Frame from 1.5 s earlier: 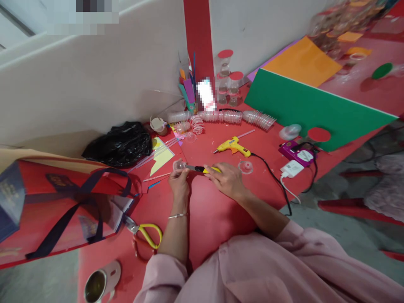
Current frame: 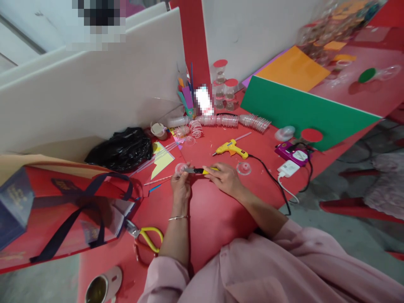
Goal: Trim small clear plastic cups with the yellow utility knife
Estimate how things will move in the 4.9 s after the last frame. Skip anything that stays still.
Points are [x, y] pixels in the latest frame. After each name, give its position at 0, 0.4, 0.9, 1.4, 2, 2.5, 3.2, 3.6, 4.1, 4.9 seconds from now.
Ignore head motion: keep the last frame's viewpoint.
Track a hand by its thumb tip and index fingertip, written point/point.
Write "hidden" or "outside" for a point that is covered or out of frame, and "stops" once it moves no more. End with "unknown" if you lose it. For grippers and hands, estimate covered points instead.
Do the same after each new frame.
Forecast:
left hand: [188, 171]/[185, 172] [188, 172]/[186, 169] [188, 172]/[186, 168] [187, 171]/[186, 169] [184, 170]/[187, 163] [185, 170]/[187, 165] [191, 173]/[190, 167] [188, 173]/[188, 166] stops
right hand: [207, 176]/[203, 168] [207, 176]/[203, 168] [207, 176]/[203, 169] [209, 175]/[205, 167] [208, 174]/[203, 167] [211, 170]/[210, 177] [207, 176]/[203, 167] [207, 175]/[204, 166] [205, 178]/[202, 168] [209, 172]/[207, 163]

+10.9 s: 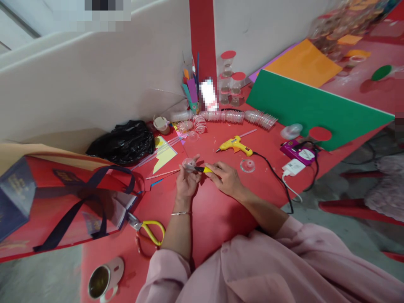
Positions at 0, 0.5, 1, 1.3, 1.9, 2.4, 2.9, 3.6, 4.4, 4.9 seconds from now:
left hand: [182, 164]/[193, 161] [190, 171]/[197, 165] [191, 168]/[198, 169] [190, 170]/[195, 165] [188, 173]/[193, 167] [189, 169]/[195, 170] [189, 169]/[194, 168] [184, 171]/[196, 170] [191, 166]/[194, 161] [193, 168]/[194, 161]

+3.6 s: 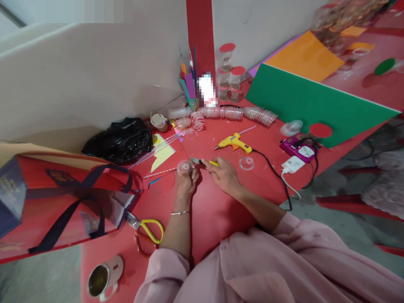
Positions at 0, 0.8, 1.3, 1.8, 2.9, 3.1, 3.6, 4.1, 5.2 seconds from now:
small clear plastic cup: [184, 167] [191, 161] [190, 161] [190, 162] [189, 164] stops
left hand: [181, 169]/[194, 168] [189, 164]/[192, 159] [191, 167]/[192, 159] [191, 168]/[193, 160] [193, 169]/[192, 159] [192, 168]/[191, 159] [192, 168]/[191, 159] [192, 167]/[190, 158] [188, 166]/[189, 158]

